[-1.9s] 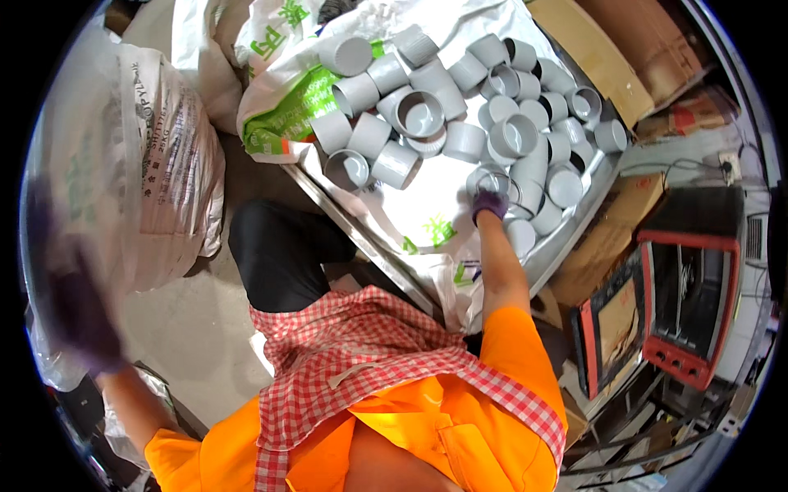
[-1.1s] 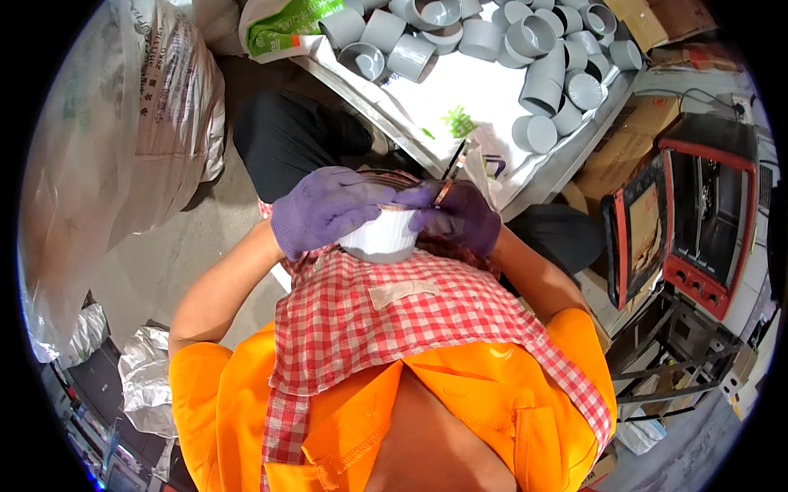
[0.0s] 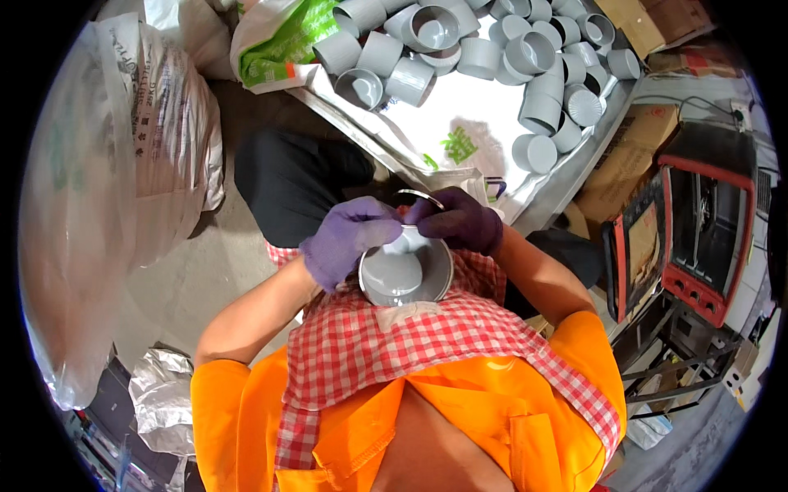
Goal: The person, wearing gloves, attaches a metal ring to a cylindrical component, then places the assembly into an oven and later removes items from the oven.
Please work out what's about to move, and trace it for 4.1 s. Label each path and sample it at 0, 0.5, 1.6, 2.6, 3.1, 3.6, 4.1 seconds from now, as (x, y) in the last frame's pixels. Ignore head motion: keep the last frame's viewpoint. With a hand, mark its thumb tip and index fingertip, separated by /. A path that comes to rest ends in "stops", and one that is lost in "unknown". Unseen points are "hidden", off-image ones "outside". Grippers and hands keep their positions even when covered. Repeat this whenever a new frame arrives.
gray ribbed plastic cup: (410, 80) (409, 84) (411, 265) hidden hidden hidden hidden
thin shiny metal ring: (421, 200) hidden (412, 251) hidden hidden hidden hidden
right hand: (419, 231)/(413, 221) (414, 90)/(412, 86) (451, 240)/(442, 210) (666, 197)/(664, 191) (699, 200)/(700, 201) (707, 210)/(713, 212) (682, 198)/(687, 195)

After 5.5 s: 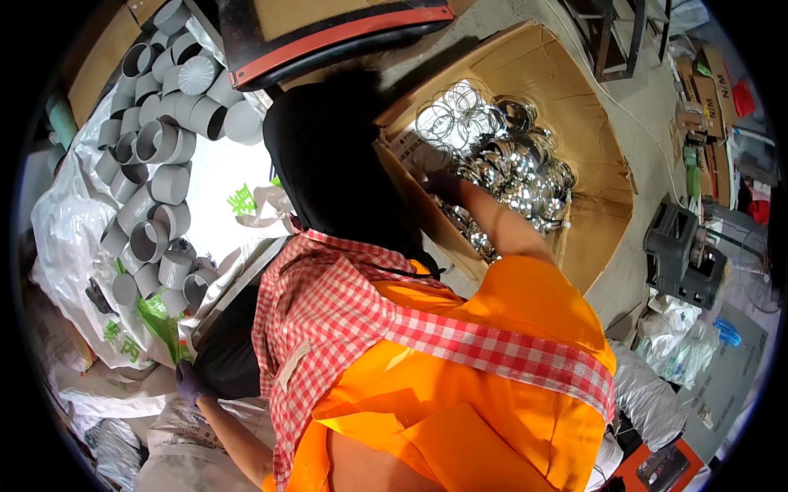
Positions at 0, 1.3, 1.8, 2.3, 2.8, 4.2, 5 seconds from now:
bunch of shiny metal rings: hidden (217, 57) (209, 157) outside outside stops
bunch of shiny metal rings: hidden (185, 203) (205, 178) (202, 189) (216, 168) (213, 163) (275, 17)
bunch of shiny metal rings: hidden hidden hidden hidden hidden (191, 115) outside
left hand: (181, 362)/(183, 360) (189, 217)/(209, 202) (215, 200)/(220, 183) (200, 208)/(213, 200) (229, 201)/(231, 195) (191, 170)/(204, 164) (272, 36)/outside
right hand: (418, 189)/(416, 183) (233, 118)/(241, 122) (240, 199)/(240, 199) (289, 6)/outside (202, 178)/(205, 176) (231, 143)/(226, 143) (344, 21)/(329, 10)

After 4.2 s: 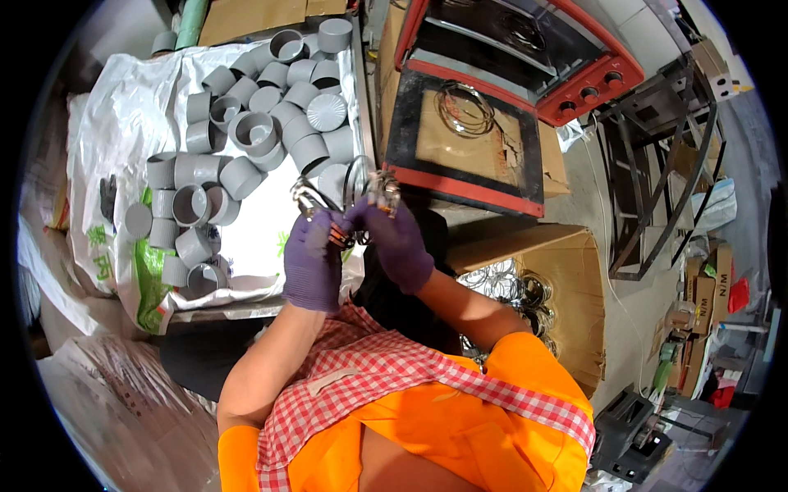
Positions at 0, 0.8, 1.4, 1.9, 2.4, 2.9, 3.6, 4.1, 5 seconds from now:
bunch of shiny metal rings: (318, 209) (441, 141) (434, 133) stops
bunch of shiny metal rings: (373, 191) (503, 169) (374, 213) (307, 155) (426, 81) (461, 7) stops
bunch of shiny metal rings: hidden outside outside (459, 3) (474, 15) (555, 96) (490, 179) (418, 180) (374, 177)
left hand: (318, 213)/(330, 216) (448, 173)/(459, 123) (355, 263)/(367, 268) (314, 205)/(320, 193) (402, 107)/(406, 106) (445, 39)/(457, 25) (413, 251)/(412, 242) (354, 229)/(351, 234) (337, 229)/(335, 236)
right hand: (363, 220)/(359, 217) (494, 199)/(489, 181) (415, 160)/(396, 147) outside (486, 36)/(487, 26) (550, 145)/(542, 137) (466, 224)/(448, 209) (597, 87)/(621, 91) (478, 140)/(477, 124)

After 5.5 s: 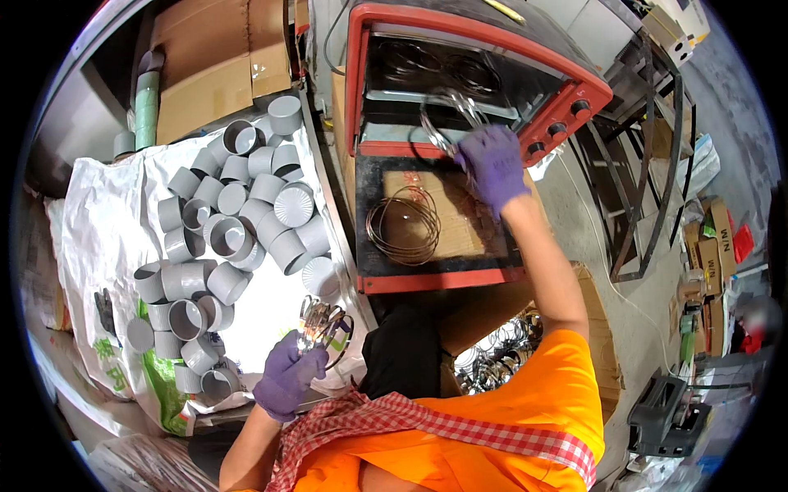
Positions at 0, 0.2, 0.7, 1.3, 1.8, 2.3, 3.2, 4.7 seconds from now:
bunch of shiny metal rings: (453, 124) (416, 96) (397, 78) stops
bunch of shiny metal rings: (324, 328) (329, 329) (322, 331) (326, 326) (317, 326) (348, 325) (344, 315) (482, 160)
left hand: (319, 356)/(322, 356) (325, 357)/(324, 356) (322, 361)/(319, 362) (331, 362)/(328, 356) (327, 362)/(319, 355) (345, 359)/(342, 337) (335, 367)/(334, 355) (327, 352)/(330, 322)
right hand: (459, 155)/(463, 150) (431, 107)/(432, 103) (419, 81)/(425, 60) (466, 74)/(467, 66) (402, 147)/(395, 129) (367, 337)/(362, 325) (472, 76)/(475, 67) (445, 175)/(445, 169)

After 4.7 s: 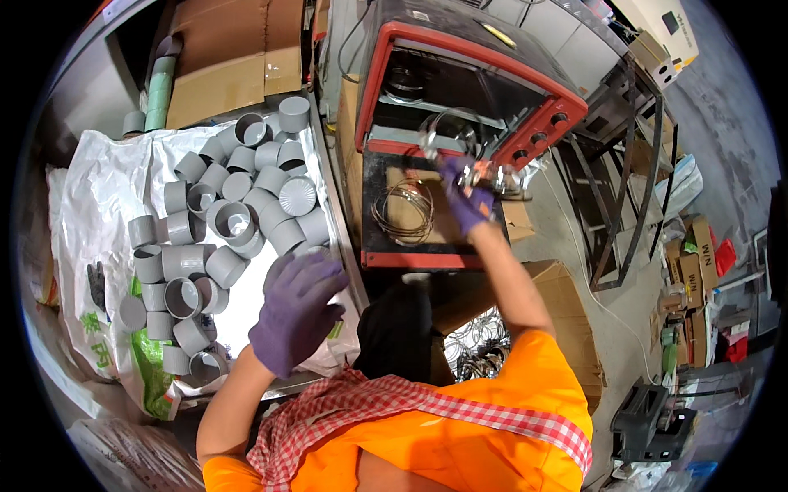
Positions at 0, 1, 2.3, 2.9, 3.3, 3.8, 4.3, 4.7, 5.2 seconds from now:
gray ribbed plastic cup: hidden hidden hidden (207, 326) (290, 466) (311, 470) (309, 457) (305, 454) (329, 477)
bunch of shiny metal rings: (474, 160) (491, 108) (171, 226) (221, 275) (247, 399) (322, 412) (341, 411) (338, 405) (306, 410)
thin shiny metal ring: hidden hidden hidden hidden hidden (286, 454) (289, 441) (304, 454) (331, 479)
left hand: (334, 314)/(343, 279) (286, 377)/(286, 364) (194, 364)/(191, 359) (177, 360)/(174, 351) (222, 405)/(208, 389) (296, 476)/(283, 457) (279, 455)/(286, 428) (276, 469)/(277, 434) (312, 489)/(311, 466)
right hand: (442, 171)/(442, 167) (457, 101)/(470, 102) (150, 253)/(162, 243) (211, 320)/(215, 312) (277, 448)/(277, 441) (311, 452)/(300, 448) (315, 439)/(299, 436) (306, 427)/(292, 416) (337, 449)/(320, 447)

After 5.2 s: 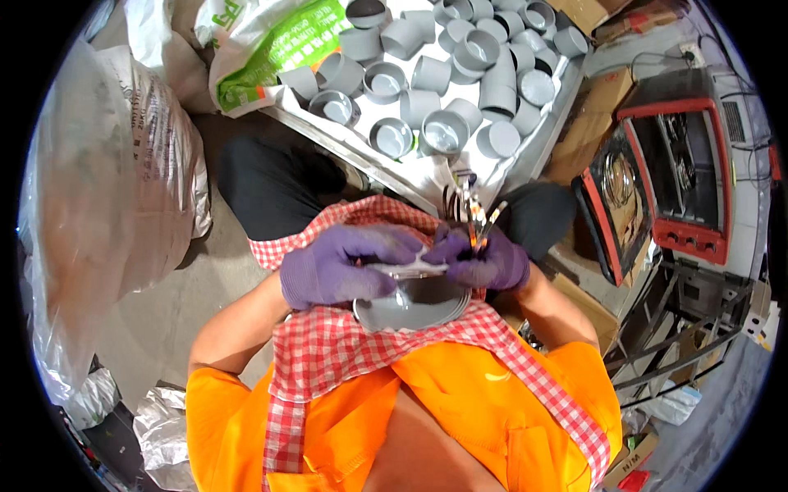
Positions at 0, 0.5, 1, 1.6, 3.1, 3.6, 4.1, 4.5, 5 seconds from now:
gray ribbed plastic cup: (411, 295) (307, 237) hidden hidden hidden hidden hidden hidden hidden
gray ribbed plastic cup: (445, 133) (440, 127) (436, 123) (376, 266) (407, 277) (354, 223) hidden hidden hidden
gray ribbed plastic cup: (390, 138) (390, 138) (390, 138) (390, 138) (390, 138) (390, 138) (386, 137) (377, 211) (350, 261)
bunch of shiny metal rings: (470, 215) (468, 133) (478, 125) (445, 174) (465, 197) (430, 137) (407, 127) (444, 141) (410, 174)
thin shiny metal ring: (411, 299) (314, 248) hidden hidden hidden hidden hidden hidden hidden
thin shiny metal ring: hidden hidden hidden hidden (405, 276) (350, 223) hidden hidden hidden
left hand: (389, 293)/(412, 268) (252, 251)/(261, 210) (203, 155)/(200, 106) (405, 147)/(415, 123) (380, 250)/(397, 230) (312, 196)/(335, 164) unknown
right hand: (450, 275)/(430, 259) (418, 159)/(412, 160) (441, 129)/(451, 123) (414, 252)/(402, 253) (431, 230)/(410, 223) (398, 170)/(386, 161) (404, 152)/(404, 151) (408, 185)/(396, 179) (385, 234)/(368, 230)

